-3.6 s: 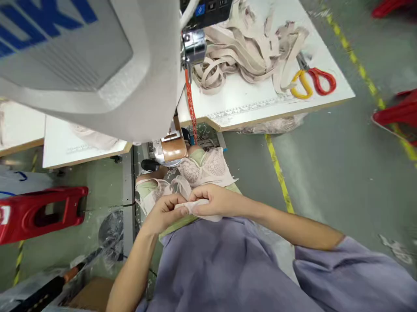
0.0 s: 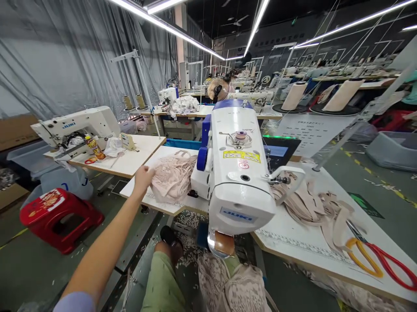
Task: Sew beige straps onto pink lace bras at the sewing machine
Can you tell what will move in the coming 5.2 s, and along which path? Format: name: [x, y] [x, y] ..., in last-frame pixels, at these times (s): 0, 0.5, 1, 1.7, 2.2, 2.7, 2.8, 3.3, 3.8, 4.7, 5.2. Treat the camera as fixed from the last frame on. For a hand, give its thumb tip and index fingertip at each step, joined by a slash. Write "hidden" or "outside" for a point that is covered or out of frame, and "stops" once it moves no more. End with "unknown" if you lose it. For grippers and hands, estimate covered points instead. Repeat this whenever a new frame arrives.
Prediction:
pink lace bra: [168, 180] [179, 218] [195, 272] [203, 287] [209, 305] [205, 293] [207, 294] [208, 290] stops

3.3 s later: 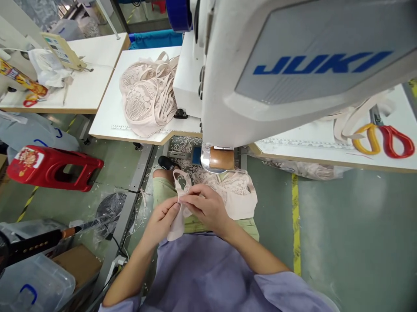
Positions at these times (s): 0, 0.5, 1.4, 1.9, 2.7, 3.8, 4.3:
pink lace bra: [199, 201] [198, 199] [196, 202] [195, 202] [195, 203] [229, 196] [224, 199]
red and yellow handled scissors: [381, 133] [381, 133] [381, 133] [381, 133] [381, 133] [385, 130] [264, 232]
left hand: [181, 203]/[188, 196] [182, 203]/[188, 198] [183, 205]/[191, 199] [186, 207]/[193, 201] [186, 208]/[195, 202] [207, 186]/[209, 195] [208, 193]/[208, 199]
right hand: [185, 199]/[178, 200] [218, 182]/[215, 188] [193, 203]/[190, 197] [194, 202]/[192, 198] [194, 201]/[191, 197] [388, 127]/[409, 132] [264, 244]/[256, 212]

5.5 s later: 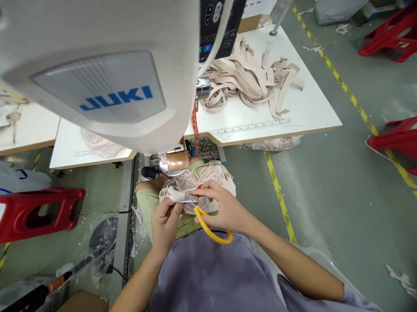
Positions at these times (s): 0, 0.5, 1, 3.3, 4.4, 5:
pink lace bra: [187, 192] [189, 191] [189, 189] [176, 205] [184, 196] [183, 197]
red and yellow handled scissors: [204, 212] [208, 209] [201, 214] [285, 112] stops
small black thread snips on a red cord: hidden hidden hidden [236, 199] [170, 199] [171, 197]
left hand: [180, 203]/[183, 202] [177, 206]/[180, 208] [180, 207]/[183, 208] [145, 200]/[149, 197] [153, 197]/[156, 195] [154, 199]/[158, 197]
right hand: [197, 217]/[188, 194] [200, 216]/[190, 195] [196, 220]/[186, 197] [238, 187]/[230, 175] [165, 200]/[166, 204] [166, 200]/[168, 201]

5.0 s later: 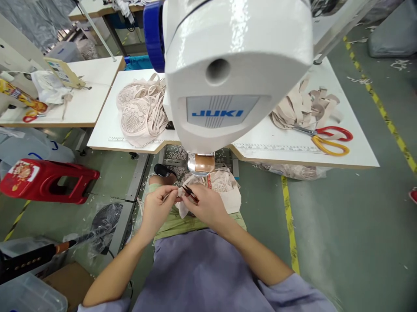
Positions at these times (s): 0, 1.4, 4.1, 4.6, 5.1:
pink lace bra: [202, 195] [188, 200] [207, 187] [211, 190] [214, 182]
small black thread snips on a red cord: [190, 192] [201, 191] hidden hidden hidden
left hand: [176, 190]/[179, 190] [173, 188]/[176, 189] [196, 178]/[197, 176] [194, 181]/[198, 170] [190, 179]/[194, 161]
right hand: [186, 194]/[187, 195] [195, 200]/[200, 201] unknown

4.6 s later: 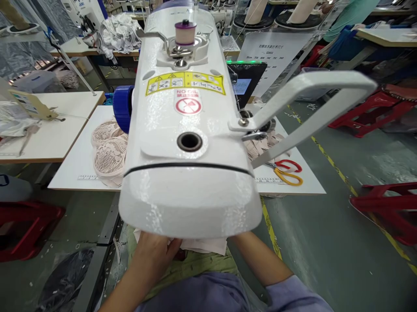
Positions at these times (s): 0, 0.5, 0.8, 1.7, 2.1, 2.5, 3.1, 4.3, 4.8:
pink lace bra: [195, 244] [194, 234] [188, 232] [176, 225] [183, 232] [192, 237] [193, 241] [188, 241] [195, 231]
left hand: [177, 232]/[180, 217] [173, 231]/[176, 210] [173, 229]/[175, 210] [181, 232]/[175, 206] [203, 264]/[188, 237] [188, 274]/[193, 253] [194, 262]/[198, 266] [183, 278]/[178, 264] unknown

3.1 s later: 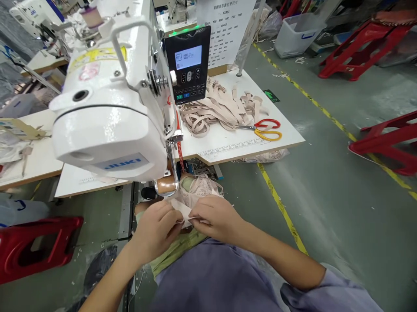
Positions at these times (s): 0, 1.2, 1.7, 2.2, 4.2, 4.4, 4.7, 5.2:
pink lace bra: [186, 210] [170, 211] [181, 207] [186, 205] [195, 192] stops
pink lace bra: hidden [97, 161] [97, 161] [97, 161] [132, 303] [150, 246] [176, 218] [181, 214]
left hand: [180, 220]/[183, 221] [172, 233]/[164, 222] unknown

